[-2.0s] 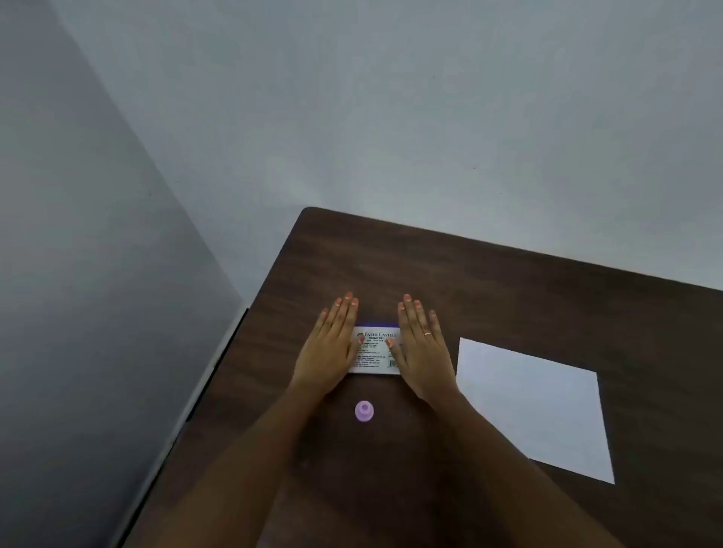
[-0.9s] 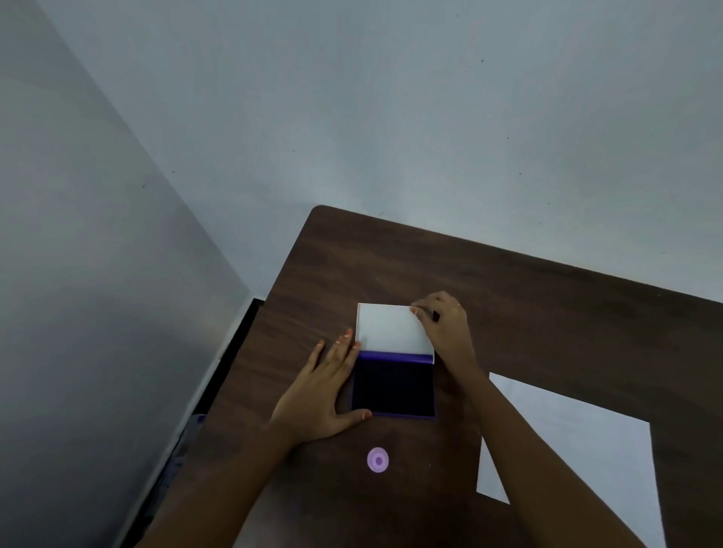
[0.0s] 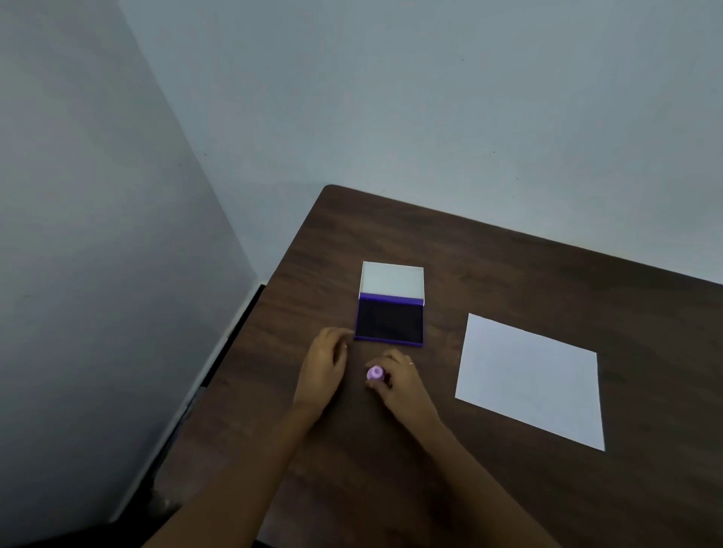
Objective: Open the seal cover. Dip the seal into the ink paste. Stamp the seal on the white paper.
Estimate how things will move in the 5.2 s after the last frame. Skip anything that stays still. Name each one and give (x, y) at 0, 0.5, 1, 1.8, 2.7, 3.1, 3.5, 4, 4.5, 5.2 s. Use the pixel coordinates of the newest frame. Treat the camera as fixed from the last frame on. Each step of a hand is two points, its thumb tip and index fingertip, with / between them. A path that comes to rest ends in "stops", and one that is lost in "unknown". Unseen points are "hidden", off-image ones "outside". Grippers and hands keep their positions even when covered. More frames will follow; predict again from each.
small pink seal stamp: (375, 373) (397, 362) (431, 349) (381, 308) (372, 308) (398, 299) (424, 301) (545, 311) (503, 318) (478, 324)
round yellow smiley seal cover: hidden (388, 363) (373, 371) (377, 377) stops
left hand: (344, 344)/(351, 331) (395, 373)/(394, 353) (379, 381)/(374, 364) (375, 340)/(351, 291) (376, 341)/(358, 296) (373, 336)/(355, 294) (365, 327)/(349, 289) (510, 387)/(505, 339) (511, 399)/(486, 347) (507, 407)/(487, 361)
right hand: (368, 376)/(366, 365) (398, 364)/(391, 360) (428, 355)/(414, 343) (382, 303)/(383, 296) (371, 305)/(373, 295) (400, 299)/(398, 295) (424, 301)/(417, 295) (556, 309)/(544, 300) (505, 311)/(509, 311) (480, 319)/(482, 318)

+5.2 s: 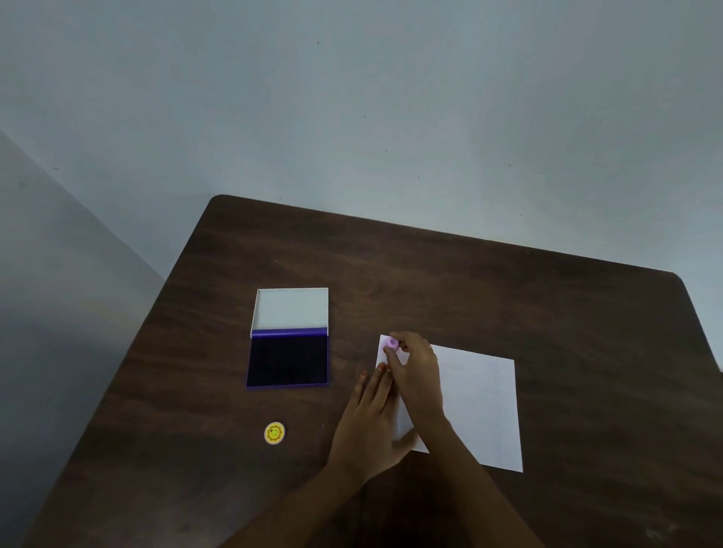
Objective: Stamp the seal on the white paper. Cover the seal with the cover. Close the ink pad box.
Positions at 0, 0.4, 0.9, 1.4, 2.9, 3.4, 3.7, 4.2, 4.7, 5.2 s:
small pink seal stamp: (392, 345) (391, 345) (391, 345) (458, 334) (310, 403) (291, 401) (279, 403) (279, 399) (266, 423) (262, 427)
round yellow smiley seal cover: (275, 433) (275, 433) (275, 433) (275, 433) (274, 432) (263, 420) (264, 411) (268, 404) hidden hidden
left hand: (423, 439)/(401, 388) (423, 442)/(402, 387) (423, 446)/(402, 393) (424, 427)/(398, 365) (282, 439)/(277, 405) (259, 420)/(268, 413) (259, 414)/(272, 406) (266, 408)/(273, 402) (212, 380)/(225, 375) (218, 355)/(225, 345)
right hand: (391, 342)/(396, 337) (390, 344)/(393, 340) (389, 343)/(390, 341) (461, 337)/(454, 332) (309, 403)/(310, 393) (291, 404)/(292, 392) (279, 405)/(282, 389) (272, 398)/(284, 384) (260, 419)/(260, 416) (256, 410)/(268, 385)

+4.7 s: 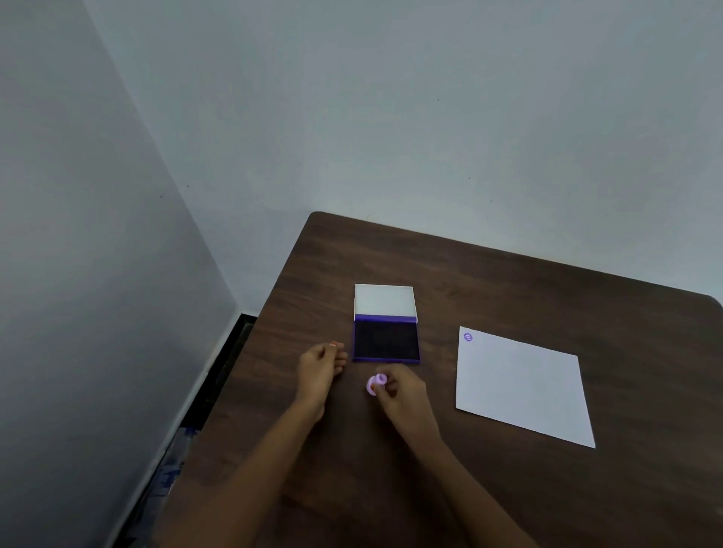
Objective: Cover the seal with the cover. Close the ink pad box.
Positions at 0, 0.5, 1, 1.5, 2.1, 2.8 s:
purple ink pad box with white lid: (385, 322) (385, 322) (385, 322) (389, 319) (389, 335) (385, 338)
left hand: (331, 346)/(340, 345) (333, 328)/(337, 322) (359, 288)/(354, 287) (361, 279)/(354, 280) (352, 337)/(358, 325) (350, 371)/(357, 349)
right hand: (374, 378)/(371, 379) (372, 370)/(380, 352) (409, 291)/(418, 287) (415, 286)/(421, 278) (430, 339)/(420, 328) (417, 380)/(413, 348)

